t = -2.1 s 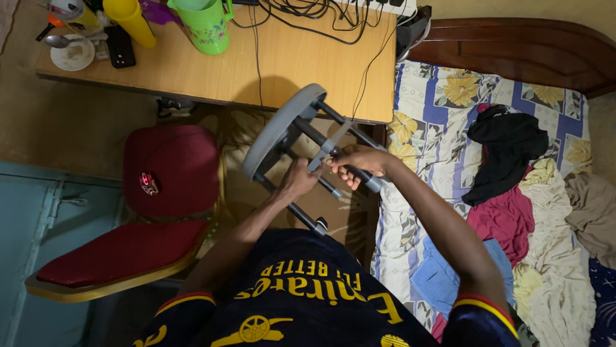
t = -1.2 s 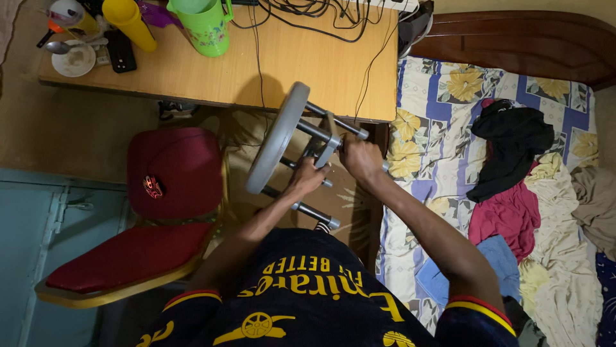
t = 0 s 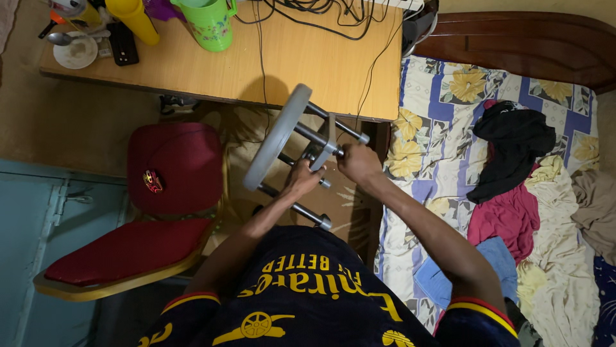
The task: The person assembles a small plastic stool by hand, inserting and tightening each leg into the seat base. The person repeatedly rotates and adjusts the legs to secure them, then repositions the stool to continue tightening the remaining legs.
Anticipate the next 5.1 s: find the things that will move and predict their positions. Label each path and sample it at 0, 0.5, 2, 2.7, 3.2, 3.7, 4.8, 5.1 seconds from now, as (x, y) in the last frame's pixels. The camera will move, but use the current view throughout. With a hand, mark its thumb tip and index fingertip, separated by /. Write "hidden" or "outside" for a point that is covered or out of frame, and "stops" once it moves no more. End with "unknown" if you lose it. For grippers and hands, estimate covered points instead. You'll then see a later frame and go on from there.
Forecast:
small grey plastic stool: (296, 149) (292, 153) (298, 137) (298, 136) (290, 139) (302, 130) stops
black tubular stool leg: (338, 150) (337, 145) (341, 153) (334, 152) (334, 142) (333, 153) (337, 166) (332, 164)
right hand: (341, 160)/(345, 159) (342, 149)/(347, 143) (352, 178)/(363, 183) (355, 182)/(367, 181) (366, 170)/(367, 163) (353, 194)/(369, 199) (359, 208)/(368, 213) (349, 208)/(361, 206)

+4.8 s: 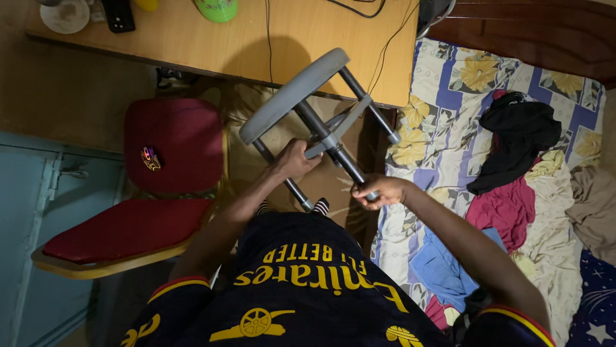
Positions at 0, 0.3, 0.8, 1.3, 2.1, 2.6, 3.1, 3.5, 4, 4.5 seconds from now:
small grey plastic stool: (309, 115) (305, 114) (298, 118) (286, 122) (296, 112) (285, 125) (283, 127) (293, 119) (286, 128) (289, 122)
black tubular stool leg: (336, 150) (330, 148) (333, 147) (338, 124) (320, 147) (328, 138) (322, 133) (324, 139) (331, 127) (323, 132)
left hand: (319, 158)/(315, 156) (313, 154)/(307, 154) (314, 156)/(304, 150) (321, 150)/(313, 147) (307, 155)/(299, 156) (311, 154)/(302, 151) (309, 150)/(301, 156) (308, 150)/(298, 155) (316, 149)/(307, 155) (309, 148)/(297, 151)
right hand: (356, 195)/(365, 199) (346, 195)/(359, 192) (353, 181)/(358, 176) (371, 140)/(376, 136) (337, 188)/(357, 188) (357, 165)/(364, 158) (347, 164)/(357, 167) (340, 177)/(350, 180) (359, 152)/(370, 147) (342, 168)/(351, 171)

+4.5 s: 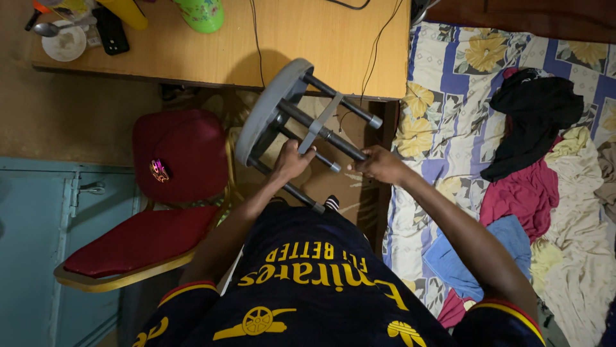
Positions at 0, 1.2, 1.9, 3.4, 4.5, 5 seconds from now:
small grey plastic stool: (294, 126) (289, 144) (284, 143) stops
left hand: (315, 151)/(304, 155) (315, 153)/(304, 150) (313, 153)/(309, 161) stops
right hand: (349, 169)/(359, 171) (363, 150)/(366, 138) (368, 150)/(370, 140) (375, 150)/(370, 150) (373, 152)/(373, 144) (374, 153)/(376, 141)

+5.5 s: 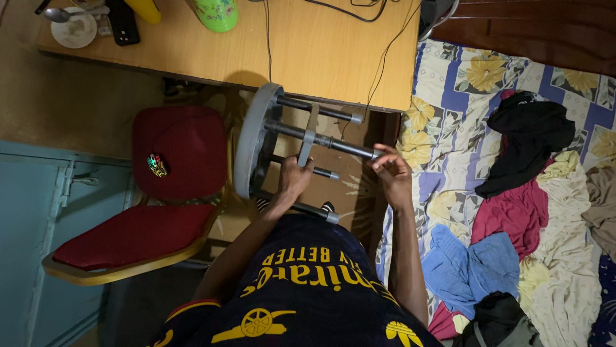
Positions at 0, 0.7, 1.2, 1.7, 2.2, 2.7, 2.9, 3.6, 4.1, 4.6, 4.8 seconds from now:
black tubular stool leg: (324, 141) (324, 143) (324, 141) (324, 143) (327, 143) (328, 143) (327, 141) (333, 143) stops
right hand: (376, 164)/(381, 158) (372, 160)/(370, 153) (374, 163)/(375, 158) (378, 159)/(373, 152) (372, 158)/(368, 152) (373, 161)/(375, 154) (375, 161)/(375, 153) (378, 162)/(380, 154) (385, 162)/(385, 153) (385, 156)/(378, 151) (379, 159)/(379, 150)

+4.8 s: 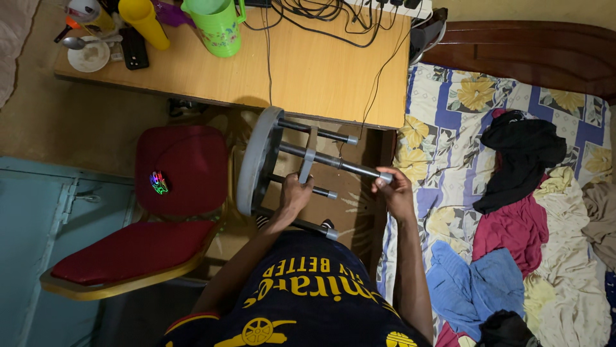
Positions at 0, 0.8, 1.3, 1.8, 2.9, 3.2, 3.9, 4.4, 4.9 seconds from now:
black tubular stool leg: (336, 162) (336, 164) (339, 172) (338, 171) (339, 171) (340, 172) (341, 175) stops
right hand: (377, 177)/(377, 168) (381, 175)/(377, 168) (380, 181)/(379, 177) (381, 186)/(384, 180) (386, 178)/(379, 175) (383, 183)/(384, 178) (385, 180)/(379, 177) (386, 182)/(380, 179) (385, 187)/(386, 180)

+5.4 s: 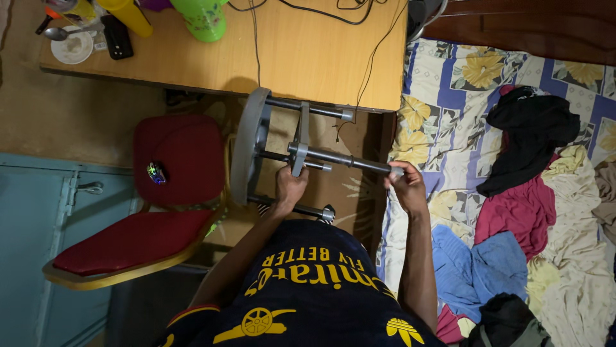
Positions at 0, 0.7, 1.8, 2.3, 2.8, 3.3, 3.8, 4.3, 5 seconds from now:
small grey plastic stool: (273, 151) (275, 145) (333, 83) (392, 29) outside (392, 2) (370, 12) (371, 16) (375, 22)
black tubular stool leg: (346, 160) (346, 163) (405, 139) (480, 89) (520, 61) (576, 37) (472, 70) (456, 77) (446, 76)
left hand: (305, 169)/(304, 174) (306, 166)/(303, 172) (361, 131)/(356, 132) (416, 77)/(407, 83) (442, 50)/(439, 50) (411, 49)/(410, 50) (384, 76)/(377, 80) (387, 81)/(381, 84) (389, 88)/(383, 88)
right hand: (391, 172)/(390, 165) (398, 169)/(388, 163) (465, 151)/(448, 150) (533, 108)/(537, 97) (574, 89)/(586, 80) (542, 108)/(543, 96) (449, 117)/(452, 115) (440, 118)/(447, 116) (438, 111)/(451, 111)

